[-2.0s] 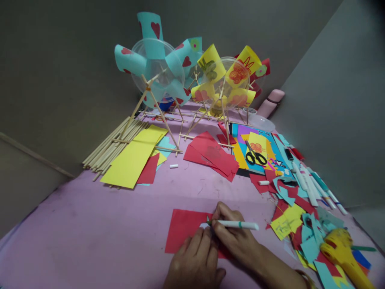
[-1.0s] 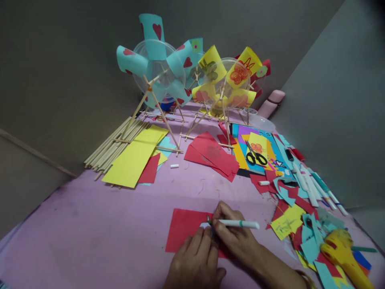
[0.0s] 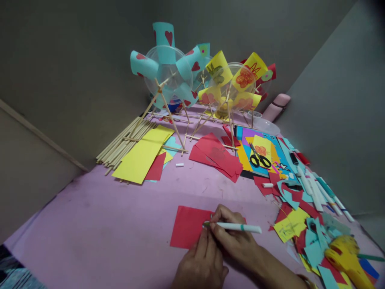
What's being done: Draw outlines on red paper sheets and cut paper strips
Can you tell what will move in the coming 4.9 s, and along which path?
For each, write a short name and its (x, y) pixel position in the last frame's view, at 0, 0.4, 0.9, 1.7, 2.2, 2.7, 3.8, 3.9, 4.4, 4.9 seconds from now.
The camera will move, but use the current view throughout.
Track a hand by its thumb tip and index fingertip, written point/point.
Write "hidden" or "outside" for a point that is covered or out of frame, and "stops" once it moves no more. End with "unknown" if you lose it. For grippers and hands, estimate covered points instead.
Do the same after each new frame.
white marker with green band: (233, 226) (230, 226) (230, 226) (233, 224) (250, 229) (249, 276) (254, 268) (244, 250) (232, 246) (231, 248)
left hand: (226, 261)/(217, 236) (228, 261)/(218, 237) (225, 261)/(218, 235) (227, 260)/(216, 237) (222, 259)/(219, 237) (210, 252)/(216, 257) (212, 222)/(219, 228) (212, 221)/(213, 227) (210, 220)/(209, 223) (210, 219)/(211, 221)
right hand: (213, 223)/(213, 233) (211, 225)/(211, 235) (212, 222)/(213, 232) (213, 221)/(216, 228) (226, 215)/(223, 220) (226, 246)/(219, 248) (224, 241)/(218, 248) (219, 233)/(217, 240) (211, 228)/(211, 233) (209, 229)/(210, 236)

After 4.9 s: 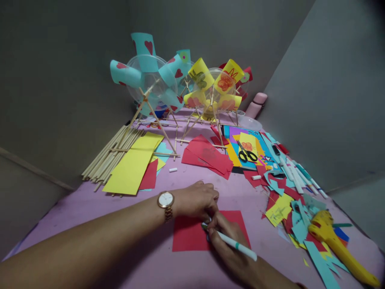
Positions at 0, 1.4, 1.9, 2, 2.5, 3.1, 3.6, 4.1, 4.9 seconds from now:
white marker with green band: (231, 242) (237, 246) (239, 243) (239, 242) (239, 241) (239, 241) (240, 240) (240, 241) (241, 244)
left hand: (209, 219)/(210, 220) (209, 224)/(213, 222) (211, 223)/(214, 223) (211, 224)/(214, 222) (210, 223)/(214, 223) (211, 227)/(213, 224) stops
right hand: (208, 228)/(210, 235) (213, 234)/(214, 241) (217, 231)/(217, 239) (218, 230)/(217, 240) (219, 229)/(219, 239) (219, 230)/(219, 237) (219, 230)/(221, 237) (220, 229)/(221, 239) (220, 233)/(220, 240)

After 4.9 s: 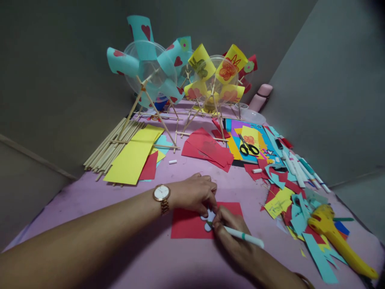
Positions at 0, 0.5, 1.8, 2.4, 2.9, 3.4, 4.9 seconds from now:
white marker with green band: (237, 234) (236, 236) (235, 239) (238, 240) (238, 239) (240, 237) (246, 237)
left hand: (209, 217)/(210, 214) (210, 215)/(212, 215) (215, 223)/(215, 217) (215, 224)/(216, 217) (215, 227)/(214, 217) stops
right hand: (216, 223)/(217, 229) (213, 227)/(213, 232) (214, 231)/(216, 238) (216, 230)/(218, 240) (215, 231)/(218, 240) (218, 228)/(219, 239) (224, 234)/(224, 236)

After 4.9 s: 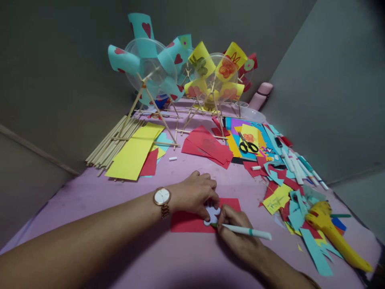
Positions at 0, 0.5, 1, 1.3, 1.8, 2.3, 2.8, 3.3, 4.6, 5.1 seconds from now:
white marker with green band: (243, 230) (241, 229) (239, 237) (234, 237) (235, 238) (238, 238) (240, 234) (241, 230) (243, 228) (247, 219)
right hand: (222, 227)/(222, 230) (222, 227)/(221, 228) (219, 231)/(219, 232) (214, 231)/(214, 232) (217, 234)/(215, 234) (219, 234)/(216, 234) (219, 231)/(220, 232) (221, 227)/(222, 228) (223, 227)/(225, 230) (226, 219)/(229, 221)

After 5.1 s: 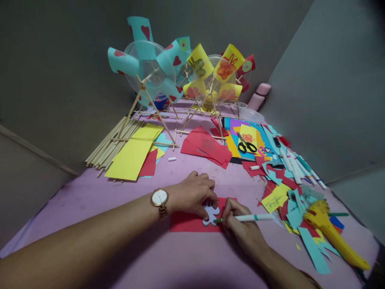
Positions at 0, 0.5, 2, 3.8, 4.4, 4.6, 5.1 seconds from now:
white marker with green band: (245, 218) (242, 225) (243, 246) (235, 210) (229, 213) stops
left hand: (212, 221)/(214, 210) (213, 223)/(215, 210) (212, 221)/(215, 211) (220, 241)/(218, 227) (223, 238)/(219, 227) (226, 240)/(220, 227) (223, 239)/(219, 229)
right hand: (225, 219)/(227, 221) (221, 224)/(223, 227) (216, 224)/(209, 228) (212, 202)/(215, 219) (205, 207)/(216, 224) stops

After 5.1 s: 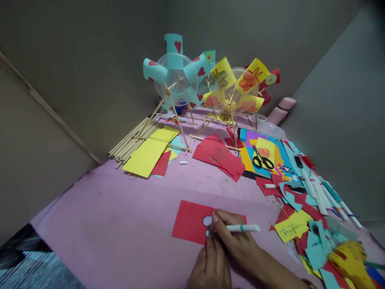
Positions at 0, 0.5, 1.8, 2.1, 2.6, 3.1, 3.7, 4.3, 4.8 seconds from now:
white marker with green band: (235, 228) (236, 228) (242, 229) (244, 233) (236, 232) (243, 230) (242, 232) (253, 219) (259, 219)
pale flower-shaped paper template: (209, 224) (209, 224) (209, 224) (209, 224) (209, 224) (209, 224) (209, 224) (220, 223) (218, 220)
left hand: (226, 257)/(223, 245) (231, 260)/(223, 244) (251, 280)/(222, 243) (256, 288)/(223, 243) (225, 253)/(225, 241) (226, 256)/(224, 247) (243, 268)/(223, 242) (209, 231)/(214, 215) (214, 226)/(212, 224)
right hand: (211, 215)/(219, 236) (213, 213)/(220, 234) (220, 211)/(216, 223) (219, 212)/(217, 224) (212, 216)/(208, 226) (218, 213)/(219, 229) (220, 211)/(217, 218) (234, 199)/(230, 207) (241, 199)/(237, 206)

